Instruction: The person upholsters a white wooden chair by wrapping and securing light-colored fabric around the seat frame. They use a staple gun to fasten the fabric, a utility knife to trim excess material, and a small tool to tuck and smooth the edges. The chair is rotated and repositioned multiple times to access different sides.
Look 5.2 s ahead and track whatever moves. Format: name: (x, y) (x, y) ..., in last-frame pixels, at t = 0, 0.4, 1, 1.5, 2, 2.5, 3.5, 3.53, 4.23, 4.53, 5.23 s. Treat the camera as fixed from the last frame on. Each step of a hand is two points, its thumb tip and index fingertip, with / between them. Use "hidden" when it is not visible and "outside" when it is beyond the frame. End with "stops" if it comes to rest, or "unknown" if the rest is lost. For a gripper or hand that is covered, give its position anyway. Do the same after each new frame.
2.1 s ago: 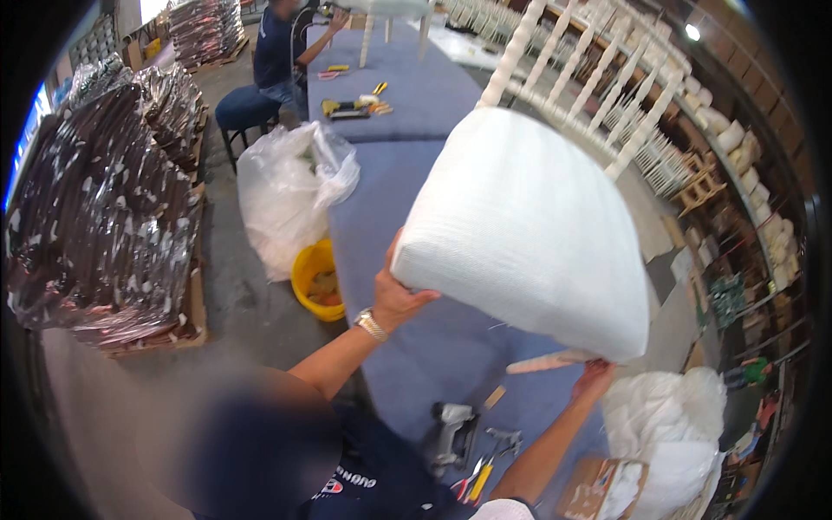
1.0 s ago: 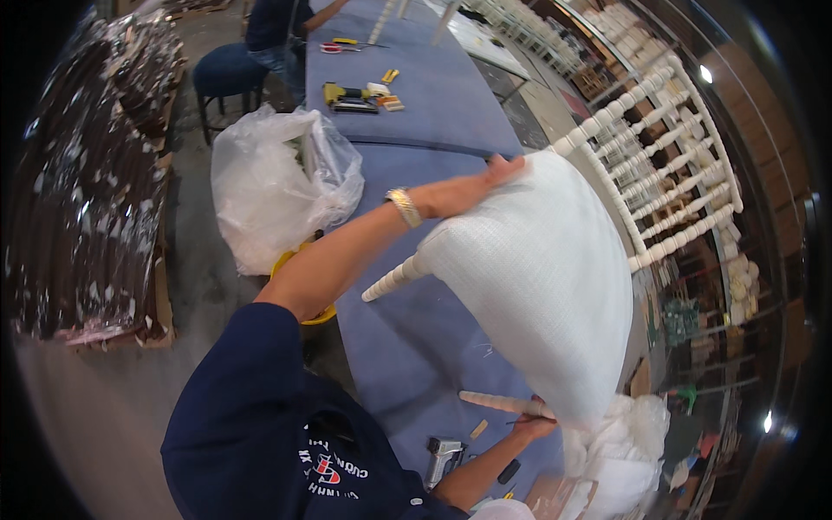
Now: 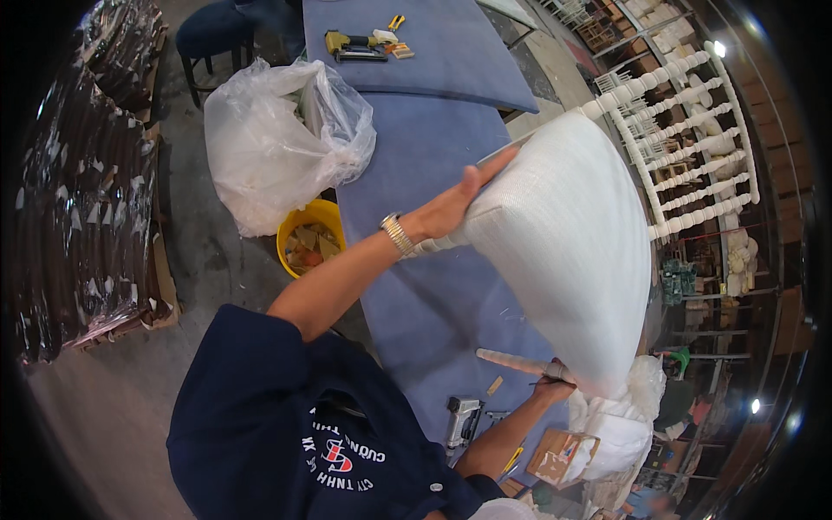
white wooden chair with upholstered seat: (572, 240) (573, 249) (569, 235) (587, 286) (581, 284) (584, 288) (591, 300) stops
thin metal tucking tool: (546, 382) (560, 376) (559, 385) (550, 412) (477, 301) (489, 316) (482, 320) (482, 319) (491, 303) (445, 369) (426, 366)
left hand: (476, 181)/(517, 161) (459, 249)/(492, 242) (420, 255)/(470, 256) (458, 258)/(512, 220) (460, 265)/(513, 220) (465, 280)/(512, 221) (481, 304)/(498, 219) (482, 305)/(497, 218) (487, 297)/(500, 213) (508, 322)/(510, 236) (546, 373)/(586, 319)
right hand: (583, 376)/(578, 362) (595, 374)/(590, 361) (588, 394)/(586, 374) (572, 437)/(583, 417) (475, 316)/(478, 312) (485, 298)/(485, 299) (485, 301)/(486, 303) (484, 302)/(484, 304) (489, 301)/(484, 303) (444, 366)/(442, 373) (427, 363)/(427, 367)

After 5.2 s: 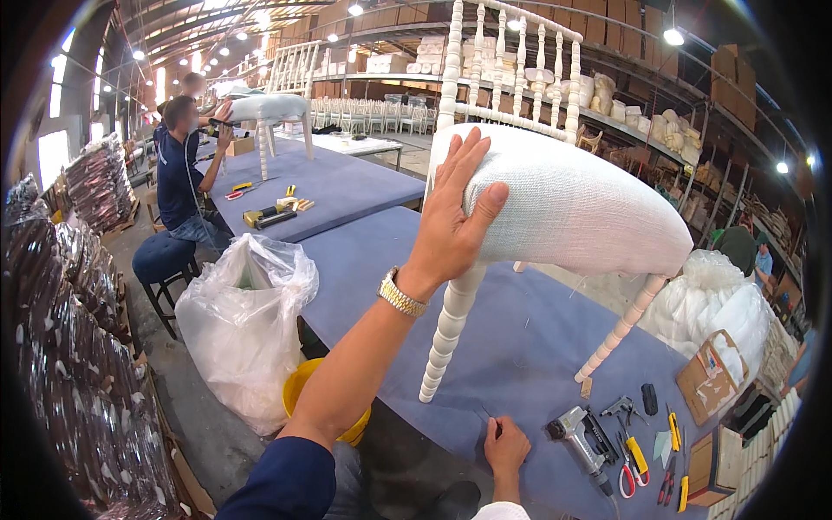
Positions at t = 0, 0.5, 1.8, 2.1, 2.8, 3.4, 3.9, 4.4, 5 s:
thin metal tucking tool: (495, 424) (495, 426) (509, 160) (508, 152) (516, 166) (523, 168) (519, 177) (624, 151) (531, 250)
left hand: (507, 193)/(488, 143) (526, 197)/(488, 145) (545, 208)/(512, 152) (543, 207)/(512, 159) (540, 207)/(509, 155) (526, 206)/(508, 157) (515, 201)/(500, 157) (510, 176)/(481, 124) (513, 240)/(456, 165)
right hand: (492, 420)/(497, 425) (491, 420)/(497, 425) (518, 155)/(524, 143) (506, 155)/(517, 149) (511, 176)/(521, 162) (519, 177)/(532, 159) (523, 175)/(538, 164) (612, 147)/(617, 158) (518, 249)/(526, 245)

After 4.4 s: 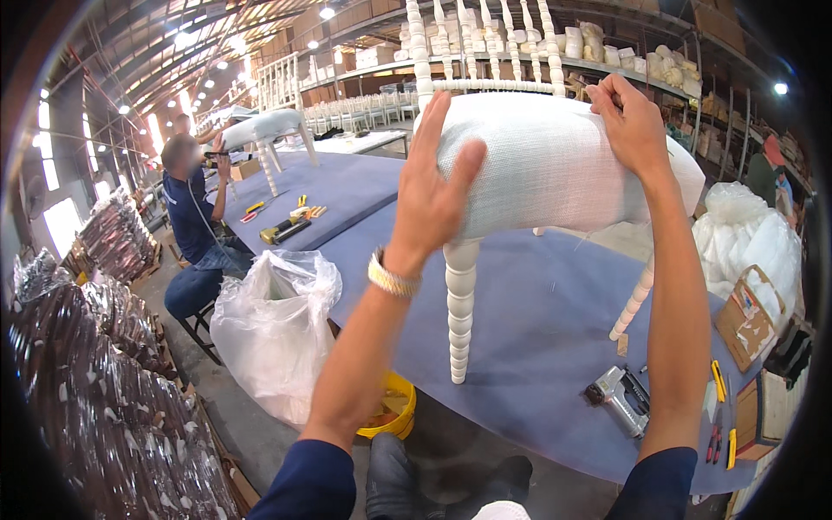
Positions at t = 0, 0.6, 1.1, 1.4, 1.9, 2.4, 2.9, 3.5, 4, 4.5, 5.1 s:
white wooden chair with upholstered seat: (546, 162) (546, 162) (546, 162) (546, 162) (546, 162) (546, 162) (546, 162) (546, 162) (549, 164) (529, 148) (530, 141)
thin metal tucking tool: (605, 91) (515, 214) (499, 189) (498, 190) (501, 153) (484, 159) (643, 223) (688, 372) hidden hidden hidden
small brown cardboard piece: (623, 344) (623, 344) (623, 344) (623, 344) (623, 344) (623, 344) (623, 344) (623, 344) (655, 329) (477, 220) (478, 203)
left hand: (476, 144)/(444, 99) (503, 207)/(429, 145) (496, 201)/(448, 148) (497, 207)/(452, 153) (503, 163)/(463, 116) (504, 173)/(438, 124) (481, 121)/(497, 115) (384, 196)/(407, 177) (428, 221)/(491, 241) (475, 236)/(507, 235) (494, 238)/(516, 230)
right hand: (590, 90)/(600, 100) (501, 216)/(509, 209) (488, 188)/(515, 188) (489, 192)/(506, 188) (497, 153)/(509, 145) (482, 163)/(497, 151) (638, 220)/(650, 224) (684, 372)/(689, 372) (656, 334)/(663, 334) (507, 226)/(513, 225) (501, 207)/(515, 221)

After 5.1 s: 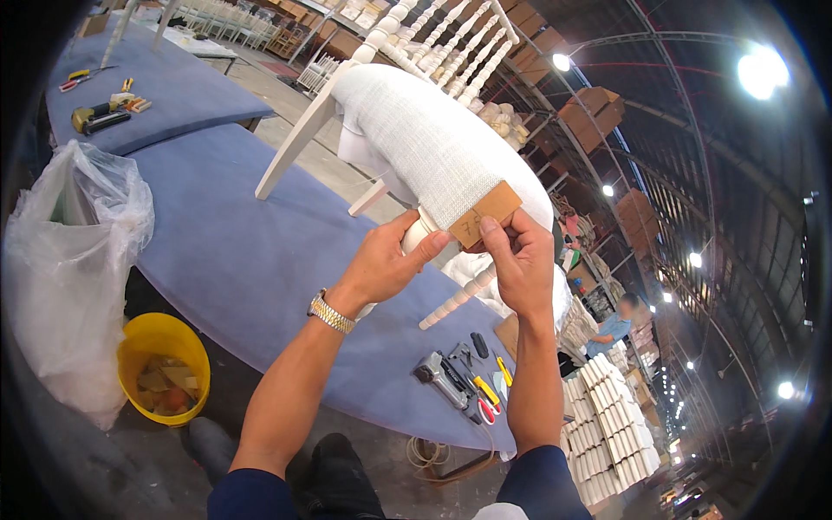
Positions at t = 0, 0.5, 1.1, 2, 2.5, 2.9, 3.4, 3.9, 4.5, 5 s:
white wooden chair with upholstered seat: (442, 149) (435, 151) (443, 182) (452, 186) (460, 181) (459, 189) stops
thin metal tucking tool: hidden hidden hidden hidden (595, 353) (594, 319) (591, 308) (578, 326) (573, 320) (571, 325)
small brown cardboard piece: (485, 214) (489, 216) (445, 362) (400, 372) stops
left hand: (448, 238)/(436, 230) (451, 237)/(440, 231) (433, 217)/(421, 224) (489, 282)/(472, 266) (503, 288)/(566, 229) (514, 271)/(537, 275) (511, 280)/(529, 281) (502, 273)/(520, 280) (493, 277)/(520, 280) (498, 282)/(582, 239)
right hand: (483, 222)/(480, 235) (486, 221)/(483, 234) (443, 371)/(440, 377) (493, 393)/(493, 394) (599, 360)/(586, 348) (587, 305)/(570, 298) (591, 298)/(561, 294) (582, 320)/(554, 310) (572, 309)/(546, 303) (565, 302)/(554, 296)

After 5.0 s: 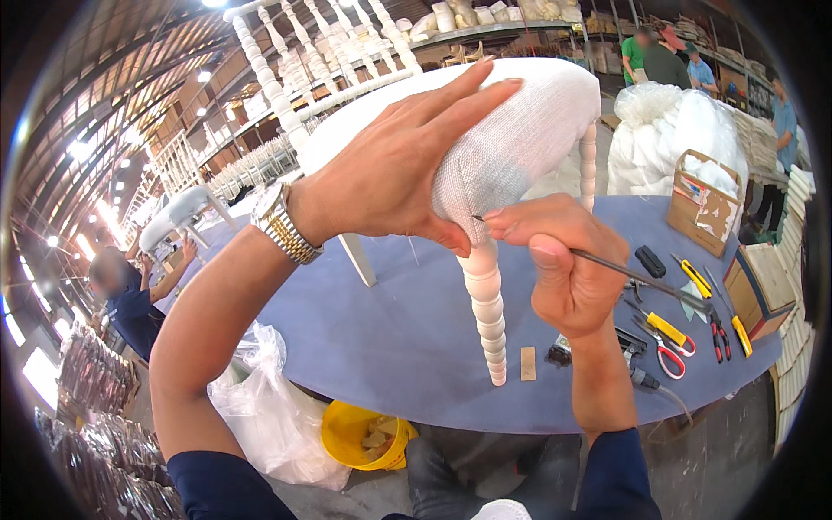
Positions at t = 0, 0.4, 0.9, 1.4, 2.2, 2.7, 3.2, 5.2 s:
white wooden chair with upholstered seat: (462, 136) (462, 136) (466, 128) (446, 130) (427, 132) (404, 126) (402, 131) (431, 135)
thin metal tucking tool: (591, 260) (596, 241) (604, 272) (526, 267) (517, 243) (401, 279) (392, 277) (672, 303)
left hand: (460, 253)/(512, 80) (458, 240)/(506, 113) (429, 255)/(487, 227) (427, 264)/(477, 212) (454, 275)/(482, 222) (418, 229)/(450, 207) (409, 254)/(447, 224) (420, 263)/(392, 241)
right hand: (518, 238)/(514, 231) (514, 230)/(513, 235) (601, 283)/(577, 263) (518, 279)/(507, 263) (504, 238)/(508, 237) (398, 284)/(391, 270) (388, 273)/(371, 256) (672, 311)/(672, 305)

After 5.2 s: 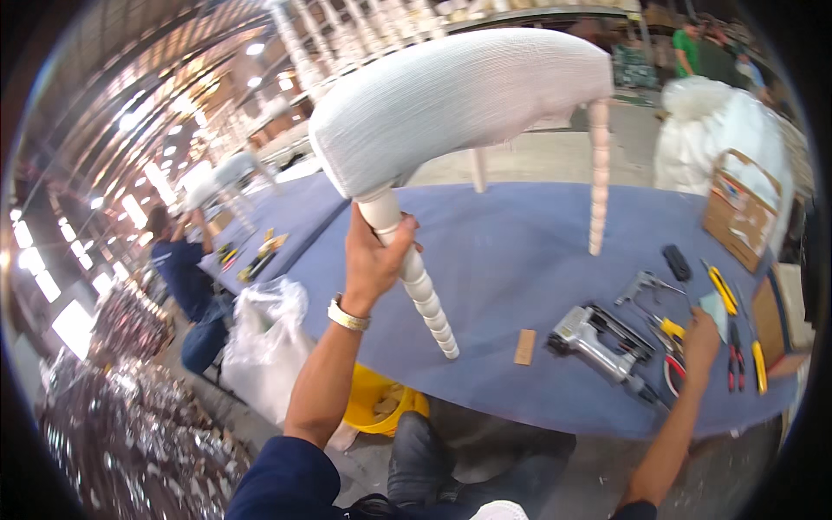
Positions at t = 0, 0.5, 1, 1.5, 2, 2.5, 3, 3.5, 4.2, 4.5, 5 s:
white wooden chair with upholstered seat: (449, 104) (398, 121) (392, 124) (417, 115) (417, 115) (417, 116) (421, 113) (431, 193) (478, 190) (460, 165) (401, 165)
left hand: (412, 222)/(390, 200) (288, 219)/(273, 195) (297, 204)/(297, 199) (325, 208)/(281, 195) (328, 200)/(289, 185) (367, 217)/(313, 202) (332, 209)/(326, 204) (356, 317)/(355, 308) (287, 159)/(296, 159) (308, 95)/(319, 100) (239, 130)/(246, 134)

